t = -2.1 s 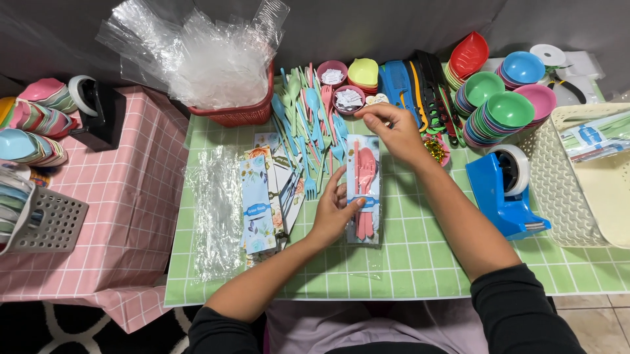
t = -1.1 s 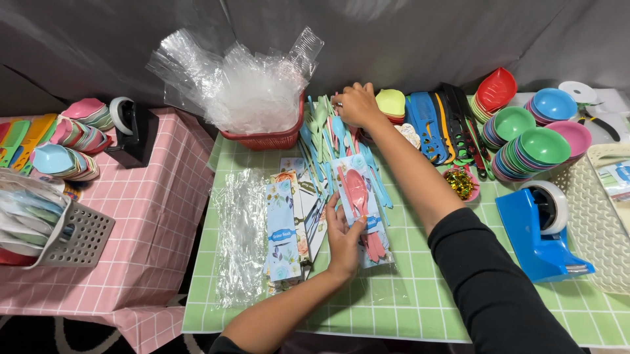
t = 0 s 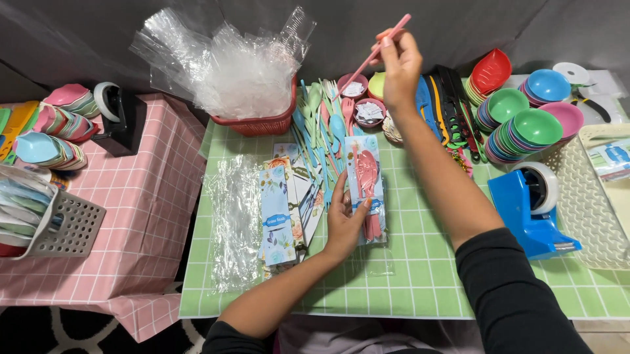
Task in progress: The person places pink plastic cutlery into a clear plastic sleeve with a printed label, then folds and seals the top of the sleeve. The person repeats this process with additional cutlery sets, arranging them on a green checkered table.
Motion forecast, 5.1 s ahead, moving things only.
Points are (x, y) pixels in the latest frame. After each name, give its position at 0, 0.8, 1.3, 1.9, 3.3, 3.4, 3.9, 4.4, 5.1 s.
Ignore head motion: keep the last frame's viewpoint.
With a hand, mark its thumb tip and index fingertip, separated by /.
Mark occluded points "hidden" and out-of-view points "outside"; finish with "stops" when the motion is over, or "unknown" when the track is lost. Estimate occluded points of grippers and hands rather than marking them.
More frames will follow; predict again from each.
clear sleeve with floral label and pink cutlery: (366, 191) (378, 196) (378, 198) (374, 199) (379, 194) (379, 193) (378, 177) (376, 176) (373, 175)
pink plastic chopstick: (374, 54) (376, 140) (373, 154) (366, 162) (371, 162) (371, 160) (380, 148) (379, 149) (372, 165)
left hand: (369, 200)/(346, 171) (376, 211)/(356, 177) (381, 211)/(361, 177) (368, 211)/(351, 183) (367, 221)/(351, 165) (367, 219)/(350, 164) (368, 204)/(360, 177) (360, 199)/(356, 181) (358, 199)/(356, 181)
right hand: (386, 38)/(378, 39) (377, 119)/(372, 109) (373, 136)/(360, 117) (363, 148)/(358, 111) (370, 136)/(364, 109) (372, 133)/(366, 107) (382, 116)/(379, 91) (382, 112)/(380, 90) (377, 125)/(375, 115)

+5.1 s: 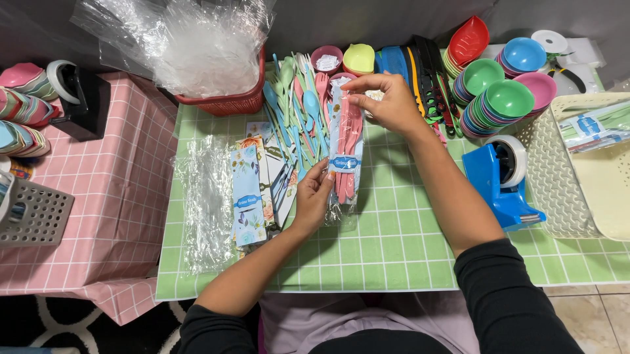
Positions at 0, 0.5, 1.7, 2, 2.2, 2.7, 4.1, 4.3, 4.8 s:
clear sleeve with floral label and pink cutlery: (346, 150) (346, 150) (349, 152) (348, 162) (348, 161) (349, 166) (352, 151) stops
left hand: (331, 176)/(329, 158) (330, 179)/(329, 160) (334, 179)/(331, 159) (336, 177)/(331, 153) (335, 177)/(334, 154) (338, 177)/(337, 153) (344, 183)/(338, 159) stops
right hand: (347, 98)/(345, 88) (346, 91)/(349, 85) (349, 100)/(345, 92) (350, 103)/(345, 100) (357, 89)/(356, 87) (349, 109)/(351, 101) (354, 132)/(351, 116) (353, 123)/(354, 113) (347, 123)/(356, 113)

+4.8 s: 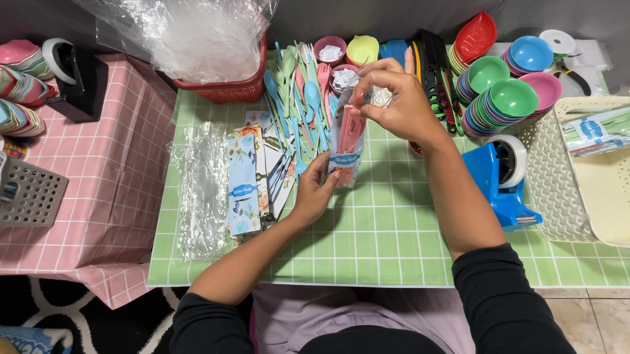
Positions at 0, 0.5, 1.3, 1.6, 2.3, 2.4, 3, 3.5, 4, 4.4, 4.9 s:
clear sleeve with floral label and pink cutlery: (348, 142) (344, 139) (340, 149) (335, 150) (338, 153) (338, 153) (334, 155) (334, 156) (335, 151) stops
left hand: (339, 172)/(337, 150) (334, 169)/(329, 146) (335, 163)/(327, 155) (329, 164)/(324, 155) (331, 164)/(324, 156) (331, 166)/(325, 156) (326, 164)/(323, 159) (326, 164)/(315, 147) (324, 162)/(316, 146) (323, 162)/(316, 148) (326, 163)/(323, 145)
right hand: (346, 113)/(356, 104) (346, 102)/(351, 100) (339, 132)/(329, 112) (336, 135)/(324, 116) (346, 151)/(323, 114) (344, 154)/(321, 116) (341, 165)/(321, 115) (341, 151)/(319, 111) (339, 155)/(319, 111) (342, 146)/(318, 110) (345, 154)/(320, 110)

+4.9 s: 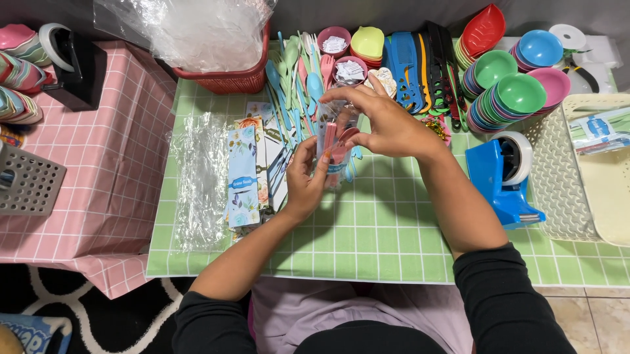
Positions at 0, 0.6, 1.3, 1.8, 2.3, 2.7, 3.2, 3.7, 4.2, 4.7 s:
clear sleeve with floral label and pink cutlery: (337, 144) (339, 144) (344, 142) (337, 142) (372, 160) (366, 182) (361, 186) (363, 189) stops
left hand: (326, 155)/(323, 137) (326, 158)/(323, 139) (326, 157)/(324, 139) (323, 158)/(317, 136) (357, 170)/(354, 145) (357, 128)/(354, 129) (343, 135)/(344, 134) (349, 142)/(352, 133) (350, 144)/(355, 138) (350, 146)/(357, 138)
right hand: (346, 146)/(321, 100) (341, 110)/(338, 90) (381, 88)/(381, 53) (353, 105)/(352, 75) (402, 107)/(397, 112) (390, 130)/(384, 137) (388, 138)/(395, 130) (381, 144)/(385, 127) (380, 148)/(385, 135) (385, 144)/(385, 137)

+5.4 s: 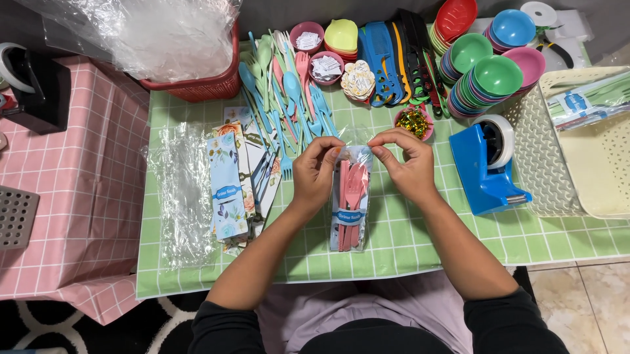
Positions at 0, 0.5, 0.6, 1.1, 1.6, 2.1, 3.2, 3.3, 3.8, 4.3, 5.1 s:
clear sleeve with floral label and pink cutlery: (351, 199) (359, 184) (363, 177) (366, 176) (356, 157) (356, 156) (336, 143) (339, 145) (352, 158) (354, 161) (362, 166)
left hand: (334, 147)/(343, 144) (341, 150)/(322, 111) (361, 165)/(341, 115) (373, 179)/(378, 147) (357, 162)/(355, 133) (356, 163)/(354, 135) (335, 144)/(323, 113) (341, 146)/(328, 115) (345, 150)/(349, 128) (345, 150)/(350, 127) (352, 158)/(336, 118)
right hand: (371, 145)/(370, 144) (388, 131)/(393, 112) (394, 124)/(400, 110) (396, 119)/(400, 113) (365, 139)/(361, 143) (367, 141)/(369, 149) (351, 182)/(352, 142) (355, 163)/(368, 122) (362, 150)/(361, 120) (364, 150)/(362, 130) (390, 128)/(408, 108)

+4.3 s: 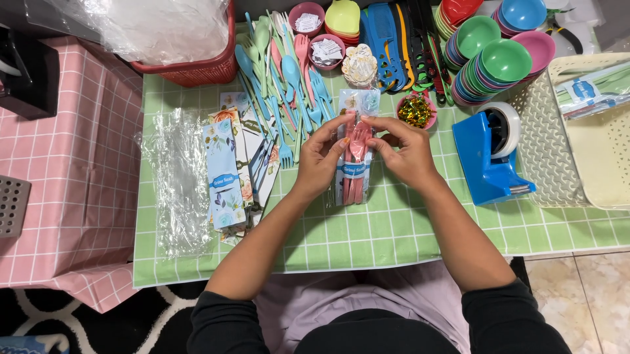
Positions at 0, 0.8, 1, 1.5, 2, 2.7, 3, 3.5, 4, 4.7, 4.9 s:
clear sleeve with floral label and pink cutlery: (355, 148) (364, 154) (365, 153) (370, 156) (371, 158) (383, 152) (387, 133) (379, 108) (378, 97) (373, 110) (371, 100)
left hand: (346, 137)/(352, 113) (354, 146)/(338, 104) (354, 146)/(337, 104) (351, 149)/(341, 108) (351, 139)/(363, 118) (367, 113)/(383, 99) (373, 98)/(391, 86) (363, 38)/(363, 32) (354, 41)/(337, 27) (347, 46)/(325, 20) (356, 41)/(329, 5)
right hand: (366, 137)/(365, 117) (394, 115)/(412, 94) (401, 112)/(420, 90) (402, 110)/(402, 104) (398, 117)/(401, 106) (411, 117)/(414, 110) (427, 101)/(433, 89) (409, 58)/(415, 42) (400, 53)/(400, 54) (395, 56)/(393, 59) (401, 56)/(401, 58)

